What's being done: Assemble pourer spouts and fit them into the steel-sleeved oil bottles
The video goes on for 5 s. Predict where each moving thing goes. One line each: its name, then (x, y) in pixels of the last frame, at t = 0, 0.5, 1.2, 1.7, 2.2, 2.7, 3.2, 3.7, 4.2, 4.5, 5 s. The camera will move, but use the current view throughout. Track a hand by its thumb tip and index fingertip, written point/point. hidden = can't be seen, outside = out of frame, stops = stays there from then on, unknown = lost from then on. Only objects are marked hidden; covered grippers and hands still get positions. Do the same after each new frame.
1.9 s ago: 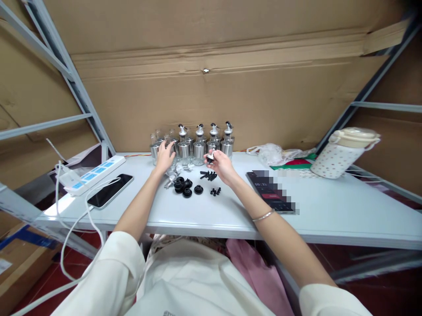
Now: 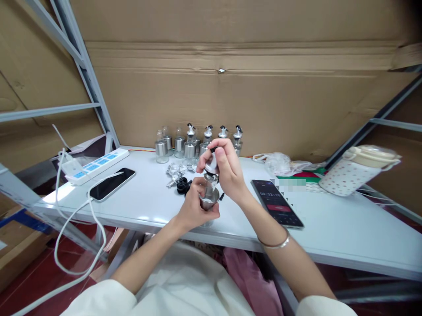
steel-sleeved glass oil bottle: (210, 195) (209, 196) (208, 197) (185, 131) (175, 142) (175, 146) (174, 146) (175, 150) stops
assembled pourer spout with black lever: (212, 165) (211, 171) (210, 173) (186, 99) (175, 123) (175, 129) stops
silver pourer spout body: hidden hidden hidden hidden hidden hidden hidden hidden (188, 168) (200, 158) (205, 162)
left hand: (215, 203)/(203, 197) (215, 204)/(203, 197) (214, 206)/(204, 197) (195, 132)/(194, 128) (180, 144)/(180, 139) (179, 148)/(179, 144) (177, 151)/(178, 143) (188, 166)/(186, 162) (190, 171)/(191, 171) (198, 163)/(196, 164) (202, 164)/(199, 168)
right hand: (219, 146)/(211, 150) (216, 154)/(210, 161) (227, 151)/(205, 158) (240, 145)/(227, 151) (227, 153)/(219, 157) (227, 153)/(219, 157) (214, 162)/(213, 166) (215, 164)/(213, 166) (216, 163)/(215, 161) (213, 164)/(212, 164) (210, 165)/(208, 165)

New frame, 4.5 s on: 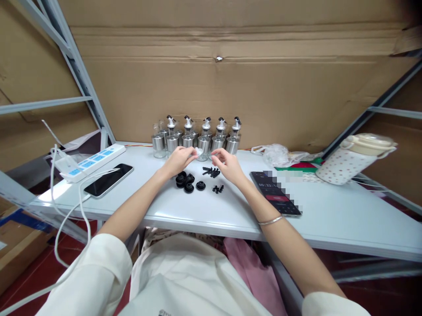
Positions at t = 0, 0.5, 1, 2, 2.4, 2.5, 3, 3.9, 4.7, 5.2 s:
silver pourer spout body: (198, 152) (203, 155) (204, 161) (201, 161) (202, 161) (202, 162) (205, 165) stops
small black spout cap: hidden hidden hidden (212, 182) (211, 175) (209, 165) (210, 159) stops
left hand: (196, 157)/(195, 158) (201, 158)/(198, 161) (199, 164)/(199, 165) (196, 166)/(193, 170) (197, 166)/(193, 170) (197, 166)/(193, 170) (199, 166)/(196, 169) stops
right hand: (212, 157)/(210, 157) (209, 158)/(206, 158) (209, 158)/(207, 164) (212, 181)/(212, 183) (213, 176)/(211, 178) (212, 170)/(209, 171) (211, 160)/(212, 159) (210, 158)/(212, 156) (210, 158)/(206, 163) (208, 157)/(204, 162)

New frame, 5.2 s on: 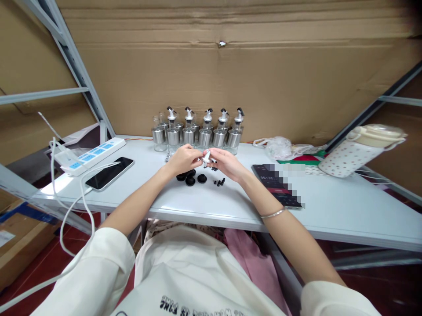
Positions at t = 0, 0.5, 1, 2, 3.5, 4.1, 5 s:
silver pourer spout body: (207, 157) (218, 154) stops
round black stopper: hidden (191, 171) (191, 171) (189, 169) (203, 154) stops
left hand: (201, 159)/(199, 162) (179, 153)/(181, 154) (189, 164)/(187, 164) (192, 167)/(187, 168) (200, 156)/(199, 153) (198, 158)/(197, 158) (200, 159)/(200, 157)
right hand: (210, 149)/(206, 155) (217, 142)/(217, 150) stops

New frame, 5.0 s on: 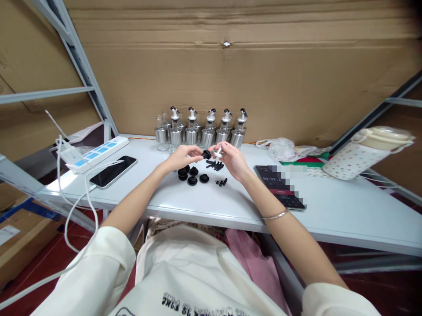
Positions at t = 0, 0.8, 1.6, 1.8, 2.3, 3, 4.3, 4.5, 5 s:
left hand: (202, 159)/(202, 157) (202, 160)/(204, 157) (202, 158)/(204, 154) (202, 158)/(203, 154) (202, 159)/(204, 155) (203, 166)/(214, 155) (202, 166)/(212, 158) (203, 166)/(212, 158) (203, 163)/(211, 155)
right hand: (220, 143)/(218, 150) (223, 140)/(219, 145) (217, 145)/(217, 148) (217, 146)/(217, 149) (215, 147)/(216, 152) (211, 152)/(214, 156) stops

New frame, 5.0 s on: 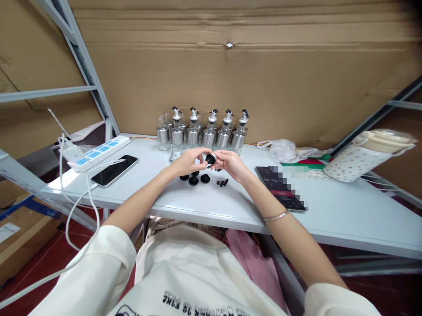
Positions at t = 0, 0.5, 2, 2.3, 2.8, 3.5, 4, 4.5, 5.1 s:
silver pourer spout body: (214, 157) (213, 158) hidden hidden hidden (207, 165) (208, 157) (208, 149) (205, 148)
round black stopper: (210, 159) (210, 160) (205, 155) (205, 155) (206, 157) (206, 160) (205, 162) (207, 153) (201, 153)
left hand: (204, 163)/(213, 155) (203, 164)/(210, 157) (204, 160)/(197, 161) (204, 160)/(198, 161) (204, 161)/(198, 161) (202, 164)/(196, 163) (201, 165)/(194, 165) (207, 159)/(207, 151) (201, 158)/(206, 152)
right hand: (213, 154)/(214, 157) (211, 154)/(213, 158) (208, 160)/(206, 154) (209, 161)/(206, 155) (208, 162)/(208, 155) (209, 165)/(210, 160) (209, 167)/(212, 162) (209, 158)/(213, 153) (213, 164)/(206, 163)

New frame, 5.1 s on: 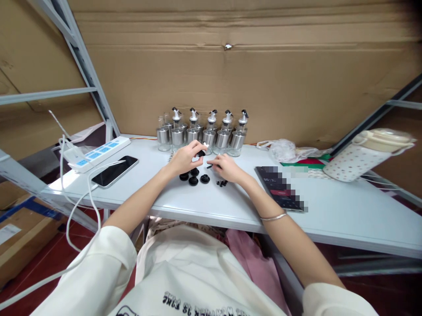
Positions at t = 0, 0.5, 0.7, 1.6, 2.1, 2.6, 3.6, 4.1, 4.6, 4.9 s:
silver pourer spout body: (204, 148) (203, 151) (203, 151) (204, 155) (205, 155) (204, 156) (205, 159) stops
round black stopper: (200, 154) (199, 155) (199, 156) (199, 157) (199, 158) (199, 159) (200, 162) stops
black spout lever: hidden (214, 171) (213, 170) (211, 157) (211, 151) stops
left hand: (201, 158)/(206, 153) (198, 159)/(204, 155) (199, 159)/(204, 157) (196, 163)/(207, 144) (197, 164)/(208, 144) (198, 163)/(209, 146) (199, 165)/(208, 149) stops
right hand: (213, 165)/(206, 163) (218, 169)/(212, 173) (215, 171)/(215, 173) (216, 164)/(216, 165) (214, 157)/(218, 159) (211, 158)/(216, 160) (211, 157)/(207, 156) stops

